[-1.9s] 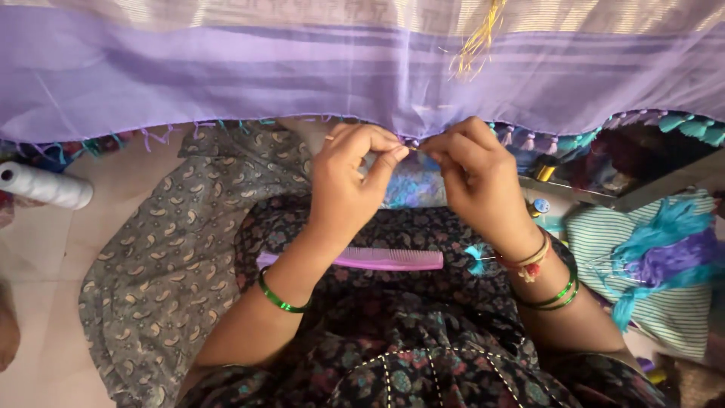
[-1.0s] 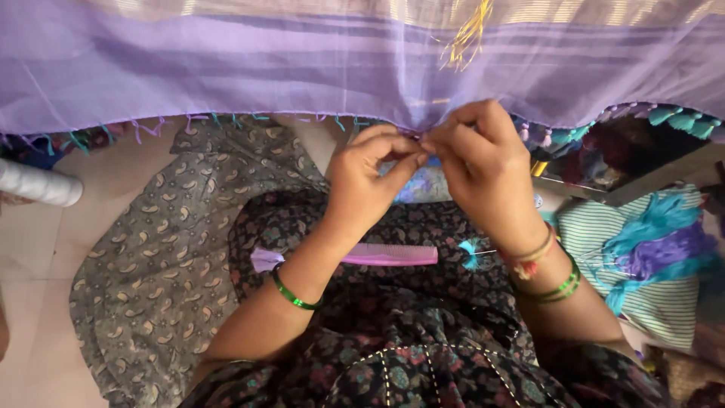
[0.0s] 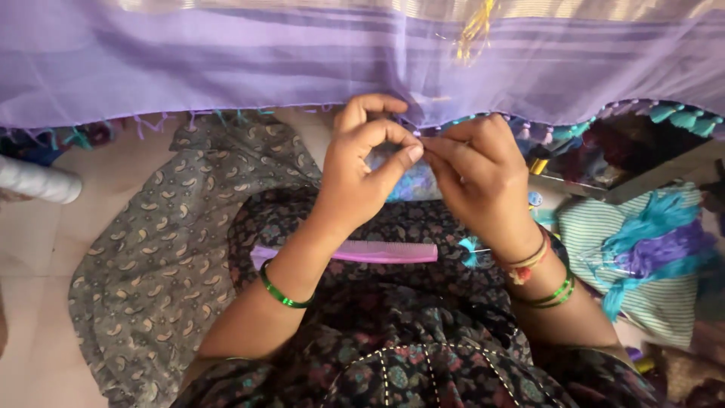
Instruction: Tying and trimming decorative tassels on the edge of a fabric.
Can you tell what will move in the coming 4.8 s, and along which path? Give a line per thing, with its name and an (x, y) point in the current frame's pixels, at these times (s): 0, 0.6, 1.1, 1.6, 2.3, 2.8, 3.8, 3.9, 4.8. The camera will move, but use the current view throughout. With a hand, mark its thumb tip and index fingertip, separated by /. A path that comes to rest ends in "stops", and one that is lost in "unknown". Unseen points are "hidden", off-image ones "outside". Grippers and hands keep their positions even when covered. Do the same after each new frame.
black-handled scissors: hidden hidden hidden hidden (503, 288) (463, 188) (507, 197) (508, 189) (502, 153)
small lavender tassel: (417, 136) (419, 149) (410, 135) (403, 129) (413, 106) (403, 99) (414, 96) (413, 95) (403, 108)
left hand: (421, 153)/(413, 147) (408, 148)/(399, 144) (393, 141)/(391, 142) (398, 146)/(394, 148) (404, 108)/(401, 105) (384, 107)/(377, 110) (411, 88)/(412, 85) (410, 92)/(411, 85) (388, 146)/(389, 147)
right hand: (429, 152)/(429, 138) (447, 149)/(452, 145) (434, 157)/(440, 157) (462, 301)/(458, 284) (513, 339)/(518, 329) (486, 235)/(485, 239) (510, 253)/(530, 237) (521, 241)/(540, 216) (552, 196)/(570, 185)

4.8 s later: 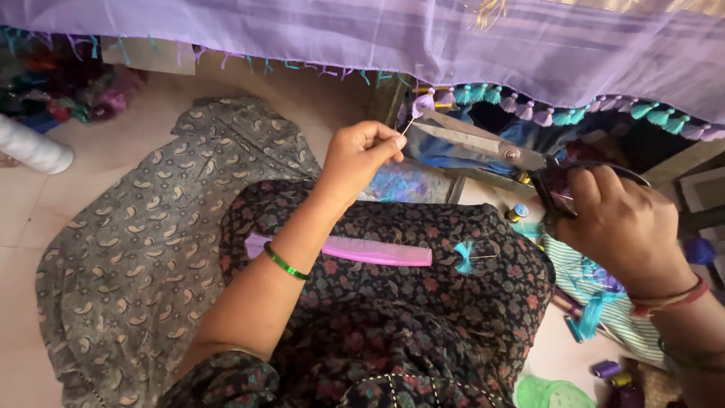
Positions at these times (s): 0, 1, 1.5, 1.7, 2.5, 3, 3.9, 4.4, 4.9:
pink comb: (375, 252) (375, 252) (375, 252) (375, 252) (375, 252) (375, 252) (375, 252) (375, 252) (446, 249)
black-handled scissors: (515, 155) (516, 160) (498, 201) hidden hidden hidden (452, 319) hidden hidden
small lavender tassel: (423, 104) (433, 118) (442, 111) stops
sewing needle with thread stub: (406, 129) (415, 144) (380, 169) (368, 162) (410, 223) (405, 232) (432, 275) hidden hidden
left hand: (402, 141)/(402, 142) (407, 159)/(406, 157) (368, 176)/(368, 176) (363, 178)/(368, 180) (402, 229)/(401, 229) (396, 241)/(394, 242) (428, 270)/(425, 267) (390, 259)/(388, 255) (421, 119)/(414, 80)
right hand: (559, 201)/(579, 190) (583, 187)/(592, 197) (540, 238)/(552, 228) (506, 293)/(504, 283) (425, 218)/(429, 222) (414, 243)/(409, 236) outside (401, 279)/(399, 271) (451, 259)/(440, 246)

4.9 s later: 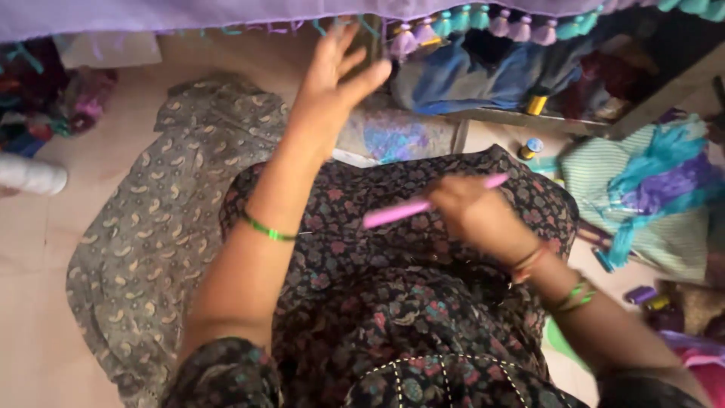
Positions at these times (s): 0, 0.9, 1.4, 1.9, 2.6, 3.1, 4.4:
pink comb: (431, 202) (484, 98) (476, 153) (480, 231) stops
black-handled scissors: hidden hidden hidden (444, 264) (471, 268) (523, 151) (470, 74)
small lavender tassel: (403, 42) (397, 65) (406, 61) (399, 56) stops
left hand: (379, 61)/(364, 17) (408, 28)/(411, 33) (410, 31)/(418, 47) (416, 77)/(399, 33) (378, 49)/(373, 29) (390, 62)/(400, 61) (395, 76)/(404, 73)
right hand: (445, 210)/(431, 199) (464, 117)/(452, 107) (475, 169)/(456, 154) (478, 299)/(477, 292) (512, 292)/(500, 278) (537, 206)/(553, 179) (528, 119)/(518, 78)

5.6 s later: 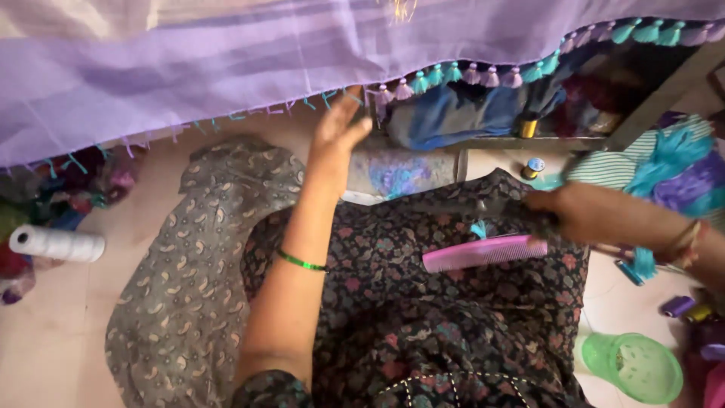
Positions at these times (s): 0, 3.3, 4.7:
pink comb: (485, 253) (485, 253) (461, 260)
black-handled scissors: (487, 207) hidden (530, 291)
lavender fabric with tasseled edge: (328, 48) hidden (278, 79)
right hand: (533, 234)/(530, 219) outside (501, 240)/(496, 225)

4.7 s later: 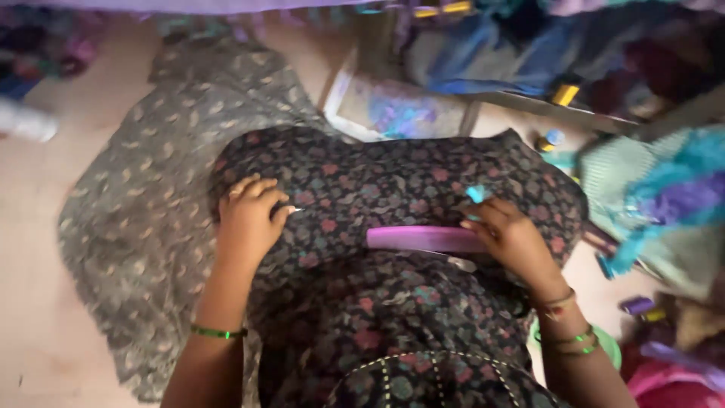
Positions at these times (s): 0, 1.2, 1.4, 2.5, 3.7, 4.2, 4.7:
pink comb: (426, 238) (466, 239) (466, 239) (466, 239) (466, 239) (446, 245) (491, 255)
long lavender thread bundle on a needle: hidden outside outside (585, 168) (457, 208) (582, 165) (724, 116)
left hand: (291, 210)/(287, 202) (429, 226)/(425, 214) (428, 223)/(424, 213) (503, 221)/(512, 178) (530, 152)/(528, 133) unknown
right hand: (468, 228)/(466, 212) (688, 205)/(681, 198) (692, 207)/(686, 204) (519, 198)/(520, 190) (549, 130)/(573, 96) (481, 261)/(462, 234) (506, 295)/(516, 282)

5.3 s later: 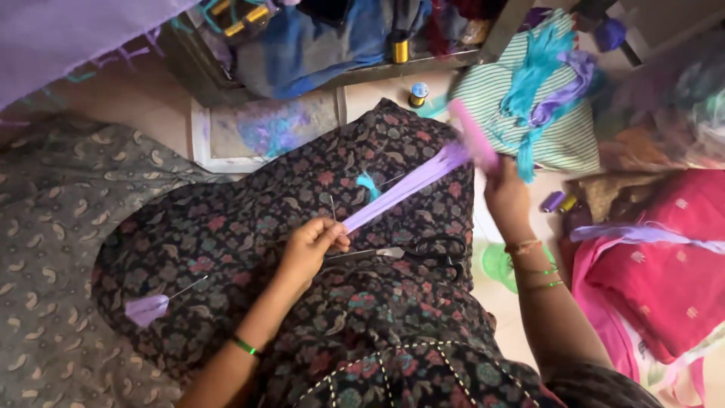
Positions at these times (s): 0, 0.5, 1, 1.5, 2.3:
pink comb: (476, 141) (439, 143) (502, 127) (458, 147) (496, 141)
long lavender thread bundle on a needle: (406, 188) (397, 188) (397, 189) (393, 186) (366, 180)
left hand: (337, 227)/(343, 232) (327, 220)/(332, 224) (319, 222)/(323, 228) (319, 223)/(325, 230) (273, 207)/(283, 209)
right hand: (482, 174)/(490, 171) (489, 165)/(490, 166) (499, 173)/(504, 169) (468, 187)/(476, 183) (494, 169)/(511, 166)

